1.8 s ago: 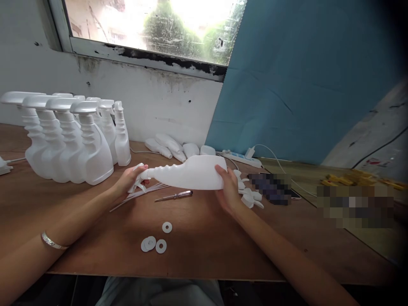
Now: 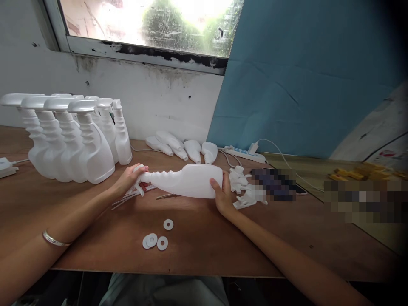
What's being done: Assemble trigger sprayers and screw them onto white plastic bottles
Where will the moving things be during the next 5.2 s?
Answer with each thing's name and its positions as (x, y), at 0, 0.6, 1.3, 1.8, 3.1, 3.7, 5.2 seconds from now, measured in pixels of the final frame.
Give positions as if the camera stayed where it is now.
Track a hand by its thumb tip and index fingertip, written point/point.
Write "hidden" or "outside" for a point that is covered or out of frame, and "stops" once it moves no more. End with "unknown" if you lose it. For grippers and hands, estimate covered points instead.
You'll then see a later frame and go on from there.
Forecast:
left hand: (149, 168)/(148, 173) (150, 167)/(149, 169) (151, 168)/(149, 169) (152, 169)/(149, 168) (153, 168)/(152, 171) (154, 173)/(153, 174) (156, 174)/(155, 177)

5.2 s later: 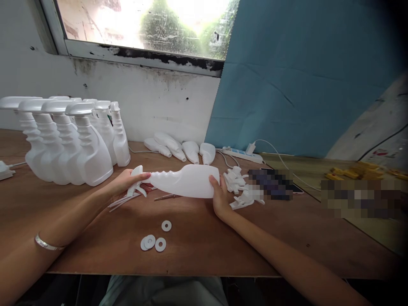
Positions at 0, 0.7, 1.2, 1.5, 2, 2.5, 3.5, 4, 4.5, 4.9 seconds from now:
white plastic bottle: (189, 181) (184, 180) (191, 178) (191, 176) (192, 177) (187, 182) (193, 180) (188, 189) (189, 196) (187, 196)
white trigger sprayer head: (136, 178) (133, 147) (160, 118) (161, 118) (167, 121) (176, 120) (195, 131) (195, 132) (193, 134) (191, 134)
left hand: (154, 175)/(153, 178) (148, 149)/(146, 151) (181, 117)/(160, 94) (178, 123)/(166, 116) (189, 126)/(175, 114) (198, 124)/(195, 122) (206, 144)/(207, 148) (208, 148)/(210, 155) (207, 159)/(218, 162) (204, 145)/(219, 136)
right hand: (212, 176)/(210, 175) (201, 192)/(207, 177) (192, 200)/(204, 180) (194, 196)/(207, 180) (192, 194)/(205, 176) (185, 201)/(196, 175) (180, 201)/(206, 170) (183, 209)/(196, 171) (190, 219)/(192, 175) (188, 222)/(190, 176)

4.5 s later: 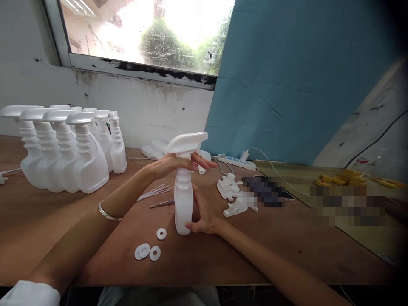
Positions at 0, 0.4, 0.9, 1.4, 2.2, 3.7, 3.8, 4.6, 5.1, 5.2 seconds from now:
white plastic bottle: (184, 202) (181, 203) (181, 200) (183, 198) (181, 198) (107, 163) (107, 164) stops
white trigger sprayer head: (187, 144) (185, 144) (186, 142) (191, 144) (189, 144) (99, 116) (99, 117) (98, 122) stops
left hand: (199, 167)/(210, 170) (196, 154)/(210, 146) (201, 150)/(191, 152) (200, 160)/(197, 146) (199, 158)/(198, 152) (110, 125)/(100, 118) (110, 127)/(99, 120) (95, 109)/(86, 102) (148, 150)/(147, 140) (156, 163)/(157, 160)
right hand: (184, 225)/(187, 182) (183, 228)/(185, 183) (179, 222)/(186, 180) (180, 219)/(186, 183) (177, 221)/(187, 181) (181, 208)/(180, 189) (182, 208)/(180, 189) (184, 203)/(181, 193) (213, 186)/(218, 179) (216, 184)/(222, 178)

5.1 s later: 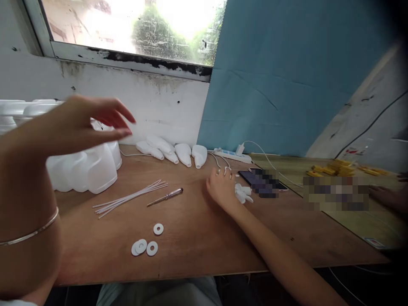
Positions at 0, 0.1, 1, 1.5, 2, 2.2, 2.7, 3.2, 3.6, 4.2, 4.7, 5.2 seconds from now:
white trigger sprayer head: (224, 173) (225, 171) (206, 179) (195, 186) (183, 193) (169, 205) (169, 209) (165, 211) (166, 213) (166, 212) stops
white ring gasket: (158, 229) (158, 229) (161, 224) (165, 213) (163, 198) (164, 203) (165, 208) (165, 209) (166, 212) (166, 210) stops
left hand: (139, 145)/(139, 134) (149, 158)/(151, 155) (162, 231)/(159, 220) (167, 210)/(165, 215) (164, 198)/(163, 198) (165, 199)/(163, 201) (167, 205)/(157, 207) (165, 221)/(163, 208) (164, 221)/(164, 210) (162, 216)/(165, 213) (162, 212)/(164, 209) (161, 212)/(162, 211)
right hand: (209, 179)/(214, 172) (213, 178)/(218, 171) (207, 186)/(200, 182) (196, 189)/(193, 183) (177, 198)/(184, 184) (163, 217)/(169, 196) (160, 221)/(163, 201) (165, 218)/(166, 212) stops

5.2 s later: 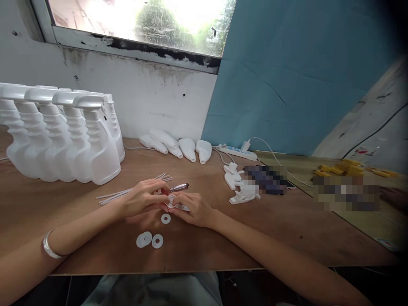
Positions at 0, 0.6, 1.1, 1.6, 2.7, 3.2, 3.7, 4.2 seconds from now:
left hand: (167, 205)/(168, 204) (168, 206)/(169, 205) (166, 206)/(167, 205) (168, 205)/(169, 205) (169, 208)/(172, 201) (169, 212)/(172, 203) (165, 209)/(170, 203) (142, 190)/(132, 189)
right hand: (171, 212)/(172, 207) (172, 212)/(174, 198) (172, 213)/(173, 198) (171, 212)/(172, 197) (172, 213)/(174, 197) (172, 213)/(173, 197) stops

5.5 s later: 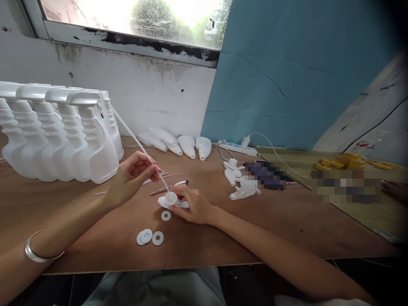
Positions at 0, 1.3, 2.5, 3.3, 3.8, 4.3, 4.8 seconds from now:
thin white dip tube: (138, 144) (137, 156) (146, 160) (144, 159) (148, 148) (156, 147) (146, 151)
left hand: (157, 168)/(153, 167) (170, 189)/(166, 184) (173, 190)/(173, 192) (170, 194)/(177, 201) (172, 191)/(176, 193) (177, 204)/(176, 195) (173, 197)/(175, 191)
right hand: (171, 209)/(171, 192) (171, 207)/(171, 191) (171, 205)/(172, 189) (169, 208)/(172, 188) (170, 206)/(172, 187) (185, 188)/(176, 183) (196, 164)/(196, 162)

